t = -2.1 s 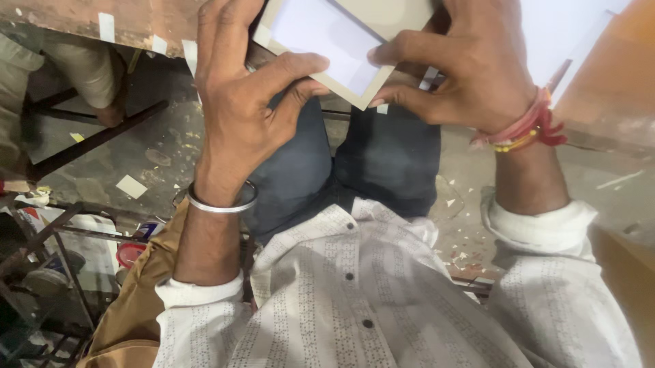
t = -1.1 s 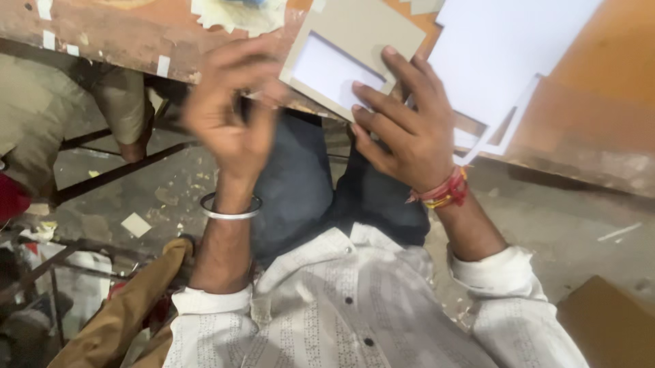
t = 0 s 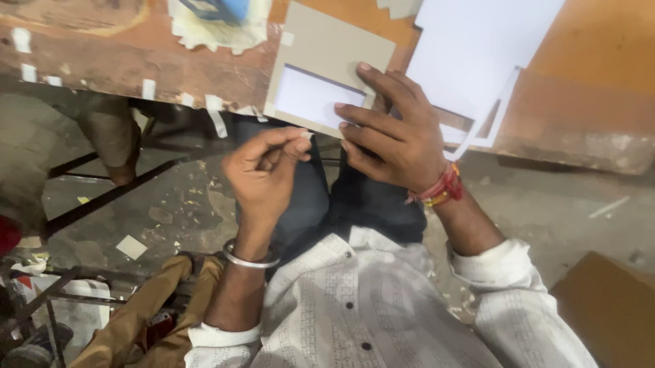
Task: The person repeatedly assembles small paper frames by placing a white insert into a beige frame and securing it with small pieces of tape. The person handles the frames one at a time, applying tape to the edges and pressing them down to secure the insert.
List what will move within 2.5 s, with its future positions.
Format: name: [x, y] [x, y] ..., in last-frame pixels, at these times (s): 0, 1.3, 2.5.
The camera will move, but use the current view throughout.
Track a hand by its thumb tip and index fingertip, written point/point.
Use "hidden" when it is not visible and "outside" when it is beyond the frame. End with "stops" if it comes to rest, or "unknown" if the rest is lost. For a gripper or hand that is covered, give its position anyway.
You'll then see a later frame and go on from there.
beige window frame with white insert: [329, 72] [328, 77] [342, 96]
small piece of masking tape: [307, 135] [330, 136] [345, 159]
left hand: [304, 139]/[300, 129] [324, 138]/[302, 145] [343, 162]/[285, 145]
right hand: [347, 141]/[352, 131] [343, 148]/[358, 140] [360, 158]/[369, 162]

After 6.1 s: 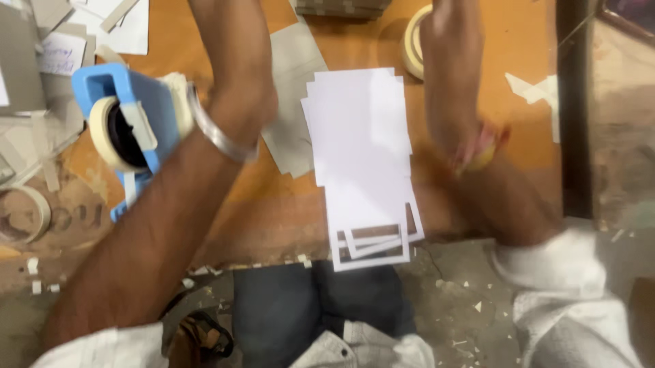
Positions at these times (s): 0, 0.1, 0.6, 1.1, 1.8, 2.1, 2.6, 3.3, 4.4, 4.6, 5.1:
folding beige and white window frame card: [360, 164] [360, 164] [360, 164] [383, 223] [361, 267] [369, 265] [375, 288] [366, 183] [384, 191] [385, 189] [381, 178]
left hand: [289, 1]/outside [300, 72]/[289, 64] [308, 275]/[305, 270] [322, 314]/[309, 259] [323, 279]/[318, 238] [345, 279]/[306, 241] [327, 278]/[325, 271] [323, 294]/[311, 301] [329, 297]/[316, 302] [329, 297]/[315, 301] [188, 269]/[149, 257]
right hand: [387, 76]/[412, 18] [378, 164]/[395, 110] [375, 279]/[376, 272] [399, 297]/[418, 255] [378, 299]/[365, 265] [370, 297]/[367, 268] [370, 305]/[363, 264] [321, 258]/[310, 268] [337, 283]/[325, 275] [333, 281]/[324, 274] [343, 268]/[326, 273]

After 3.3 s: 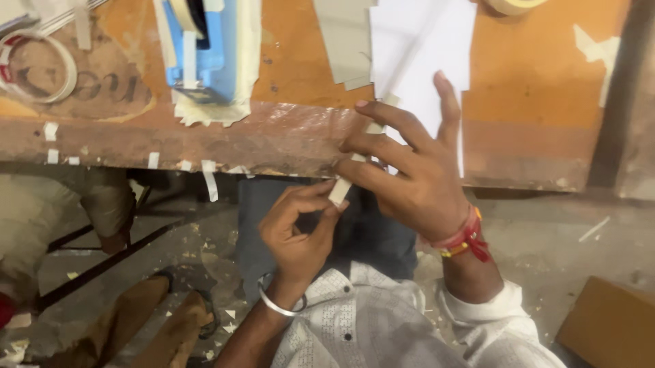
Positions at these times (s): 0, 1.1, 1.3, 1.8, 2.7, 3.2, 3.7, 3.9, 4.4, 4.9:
folding beige and white window frame card: [387, 107] [404, 121] [404, 119] [403, 106] [395, 102] [390, 104] [387, 110] [387, 110] [392, 105] [389, 114]
small piece of masking tape: hidden hidden hidden hidden hidden [122, 83] [129, 81] [132, 87] [129, 94] [143, 121]
small piece of masking tape: hidden hidden hidden hidden hidden hidden [184, 70] [184, 70] [190, 107] [198, 127]
left hand: [340, 200]/[326, 204] [347, 204]/[335, 205] [346, 204]/[334, 204] [198, 131]/[147, 105] [187, 60]/[93, 9] [187, 87]/[106, 81] [190, 92]/[133, 83] [190, 100]/[137, 90] [163, 113]/[135, 99] [208, 140]/[154, 124]
right hand: [357, 157]/[343, 164] [357, 192]/[348, 180] [353, 190]/[347, 179] [365, 180]/[351, 179] [368, 175]/[348, 174] [360, 178]/[343, 177] [357, 179]/[344, 182] [359, 179]/[344, 182] [363, 182]/[344, 180] [354, 183]/[343, 183]

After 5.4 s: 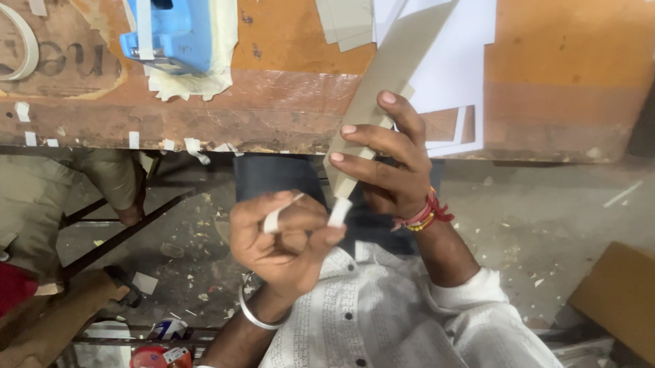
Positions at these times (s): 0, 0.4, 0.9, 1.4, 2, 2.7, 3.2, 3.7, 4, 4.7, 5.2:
folding beige and white window frame card: [393, 74] [396, 73] [393, 77] [391, 77] [392, 79] [373, 83] [364, 110] [351, 91] [318, 92] [341, 92] [336, 91]
small piece of masking tape: [278, 214] [290, 179] [298, 171] [274, 133] [328, 114] [325, 166] [247, 136] [280, 165] [283, 170] [264, 167] [316, 195]
small piece of masking tape: [339, 213] [344, 196] [345, 193] [344, 193] hidden hidden hidden hidden hidden hidden hidden
left hand: [336, 228]/[286, 189] [342, 206]/[294, 168] [342, 202]/[300, 160] [331, 184]/[278, 131] [365, 161]/[326, 119] [335, 172]/[294, 151] [287, 163]/[252, 137] [315, 197]/[275, 163] [322, 193]/[284, 159] [311, 194]/[263, 162] [316, 197]/[311, 201]
right hand: [346, 163]/[335, 162] [345, 168]/[335, 164] [347, 170]/[335, 166] [343, 166]/[336, 164] [363, 153]/[358, 132] [335, 156]/[358, 128] [351, 203]/[376, 149] [318, 186]/[327, 133] [318, 189]/[344, 147] [307, 179]/[323, 161] [305, 186]/[324, 163]

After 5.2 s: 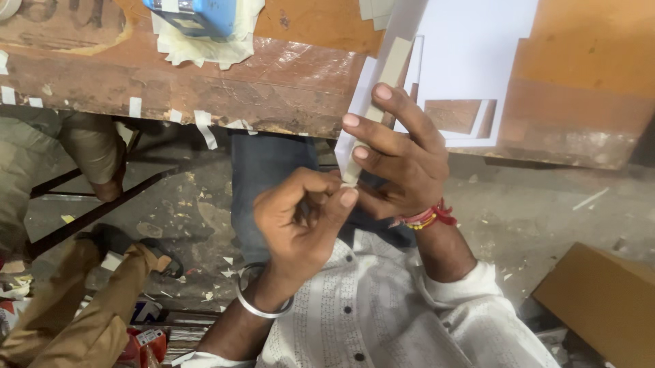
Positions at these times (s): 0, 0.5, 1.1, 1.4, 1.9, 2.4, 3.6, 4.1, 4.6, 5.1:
folding beige and white window frame card: [384, 77] [385, 75] [392, 80] [387, 85] [403, 92] [405, 157] [392, 167] [372, 77] [357, 80] [361, 76]
left hand: [349, 187]/[340, 191] [355, 170]/[328, 197] [342, 150]/[323, 149] [373, 178]/[346, 175] [408, 180]/[400, 124] [417, 200]/[432, 176] [416, 200]/[414, 181] [387, 145]/[391, 127] [316, 129]/[274, 102] [313, 130]/[281, 104]
right hand: [335, 174]/[361, 152] [344, 166]/[364, 153] [343, 187]/[377, 150] [344, 168]/[401, 139] [411, 185]/[475, 132] [429, 131]/[429, 112] [404, 135]/[406, 125] [373, 122]/[382, 102] [353, 134]/[363, 126] [348, 132]/[352, 125]

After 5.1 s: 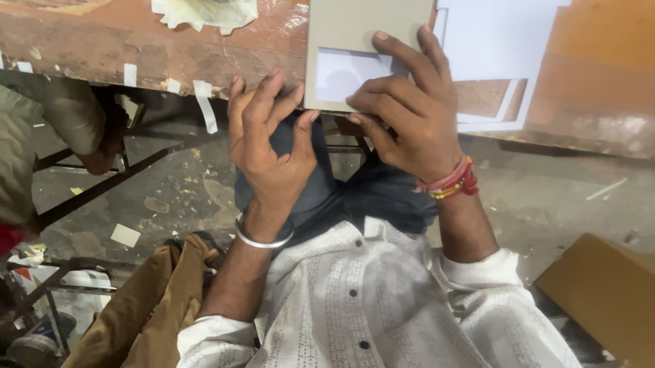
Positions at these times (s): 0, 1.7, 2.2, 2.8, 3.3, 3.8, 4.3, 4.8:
folding beige and white window frame card: [366, 49] [360, 54] [358, 53] [364, 54] [363, 54] [362, 56] [351, 68] [357, 62]
small piece of masking tape: hidden hidden hidden hidden [266, 91] [277, 82] [267, 106] [269, 86]
small piece of masking tape: hidden hidden hidden hidden [319, 127] [322, 112] [312, 127] [312, 116]
left hand: [313, 108]/[278, 79] outside/[124, 4] [132, 6]/[109, 44] [178, 12]/outside [318, 124]/[264, 97] [320, 108]/[278, 83] [312, 131]/[268, 104] [314, 118]/[267, 88]
right hand: [351, 111]/[355, 103] [352, 110]/[354, 110] [356, 112]/[357, 112] [356, 112]/[355, 112] [353, 111]/[357, 115] [354, 113]/[363, 119] [349, 124]/[355, 126] [360, 112]/[358, 118]

